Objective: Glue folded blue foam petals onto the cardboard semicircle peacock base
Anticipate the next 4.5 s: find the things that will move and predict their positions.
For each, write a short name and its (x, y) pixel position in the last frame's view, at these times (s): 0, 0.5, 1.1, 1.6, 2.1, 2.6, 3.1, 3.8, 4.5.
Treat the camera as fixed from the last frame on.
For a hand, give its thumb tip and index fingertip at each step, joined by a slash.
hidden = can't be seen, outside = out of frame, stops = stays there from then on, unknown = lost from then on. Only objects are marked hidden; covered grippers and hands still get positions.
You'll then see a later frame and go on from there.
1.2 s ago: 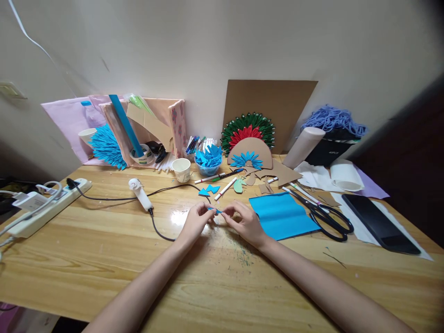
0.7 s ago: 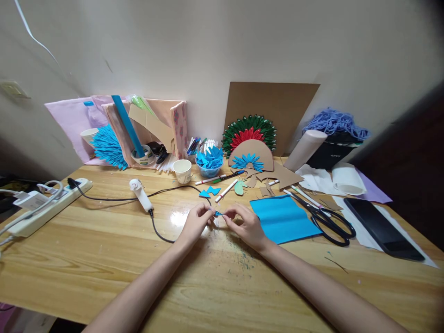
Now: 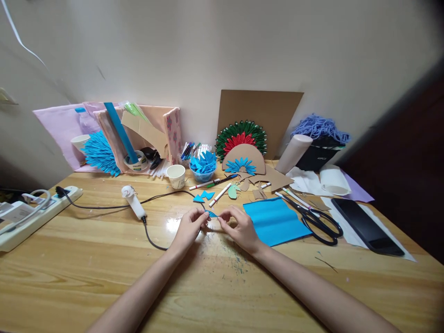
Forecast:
small folded blue foam petal: (212, 215) (183, 197) stops
small blue foam piece: (198, 199) (198, 199) (198, 199) (200, 201) (203, 202) (215, 209) (216, 218) (214, 220) (217, 216)
left hand: (210, 213)/(208, 217) (182, 198)/(182, 200) (197, 207)/(202, 202) (197, 206)/(203, 203) (200, 203)/(203, 202) (222, 212)/(217, 213) (221, 216)/(221, 220) (217, 214)/(217, 221) (217, 216)/(218, 215)

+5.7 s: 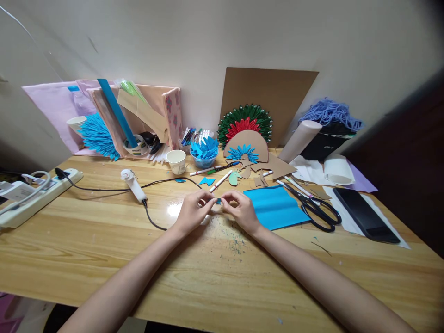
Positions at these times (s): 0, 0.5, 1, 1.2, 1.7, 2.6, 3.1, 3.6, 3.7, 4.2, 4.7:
left hand: (217, 200)/(218, 201) (217, 203)/(220, 203) (217, 202)/(218, 207) (215, 201)/(216, 206) (218, 198)/(217, 205) (216, 201)/(221, 197) (216, 201)/(220, 201) (214, 204)/(216, 203) (208, 198)/(210, 198) (219, 205)/(220, 205) (217, 204)/(219, 208)

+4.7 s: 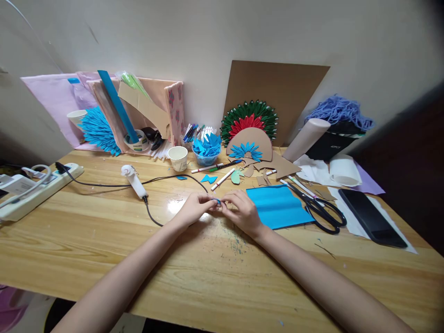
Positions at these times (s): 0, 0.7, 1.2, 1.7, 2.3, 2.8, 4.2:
small blue foam piece: (218, 202) (213, 200) (216, 200) (217, 198) (217, 196) (219, 198) (238, 203)
left hand: (219, 203)/(220, 206) (213, 194)/(216, 203) (218, 198)/(219, 204) (216, 197)/(218, 201) (220, 200)/(220, 201) (218, 199)/(221, 197) (238, 205)/(238, 208)
right hand: (223, 203)/(221, 204) (222, 205)/(216, 205) (222, 202)/(219, 202) (223, 203)/(219, 203) (224, 201)/(221, 198) (223, 200)/(220, 197) (242, 204)/(242, 206)

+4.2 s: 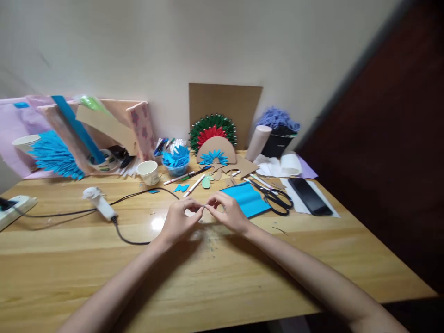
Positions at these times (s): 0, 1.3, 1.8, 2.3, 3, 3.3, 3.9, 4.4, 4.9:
small blue foam piece: (204, 206) (285, 229) stops
left hand: (204, 208)/(205, 210) (282, 229)/(282, 233) (282, 229)/(282, 233) (281, 228)/(282, 232) stops
right hand: (207, 206)/(208, 208) (318, 193)/(328, 196) (315, 200)/(326, 198) (329, 184)/(322, 191) (341, 201)/(328, 197) (337, 192)/(327, 185) (324, 183)/(317, 178) (331, 182)/(323, 182) (324, 181)/(318, 182)

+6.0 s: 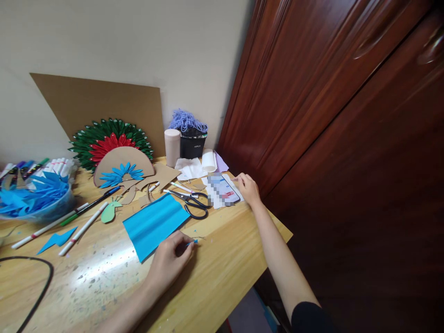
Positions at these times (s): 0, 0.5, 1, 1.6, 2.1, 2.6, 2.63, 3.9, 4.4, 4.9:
small blue foam piece: (195, 241) (195, 242) (195, 242) (195, 241) (196, 241) (195, 241) (195, 241) (119, 237) outside outside
left hand: (193, 242)/(194, 246) (191, 243)/(195, 247) (192, 243)/(194, 247) (193, 243)/(195, 247) (193, 242)/(195, 247) (193, 243)/(195, 247) (193, 243)/(195, 247) (117, 238)/(122, 240) outside outside
right hand: (239, 179)/(233, 181) (223, 184)/(218, 179) (220, 179)/(214, 178) (231, 194)/(232, 177) (232, 197)/(232, 178) (231, 175)/(226, 176) (231, 175)/(225, 176) (132, 243)/(121, 232) outside outside

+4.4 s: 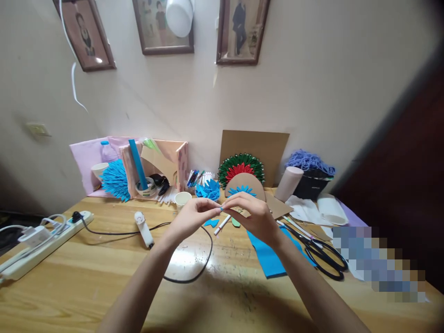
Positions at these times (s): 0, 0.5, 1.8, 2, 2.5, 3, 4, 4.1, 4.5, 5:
small blue foam piece: (221, 208) (217, 201) (218, 211) (189, 199) (116, 218) (133, 223) (146, 228) stops
white hot glue gun: (144, 228) (144, 228) (144, 228) (144, 228) (144, 228) (161, 225) (166, 234) stops
left hand: (224, 210)/(225, 211) (215, 201)/(217, 198) (218, 206)/(216, 212) (184, 195)/(182, 199) (113, 217)/(113, 222) (130, 222)/(131, 223) (144, 226)/(143, 227) stops
right hand: (229, 211)/(224, 211) (223, 203)/(219, 200) (221, 207)/(221, 213) (223, 205)/(223, 211) (152, 243)/(158, 231) (157, 237)/(157, 237) (163, 244)/(166, 250) (163, 244)/(166, 250) (164, 244)/(166, 251) (163, 243)/(164, 245)

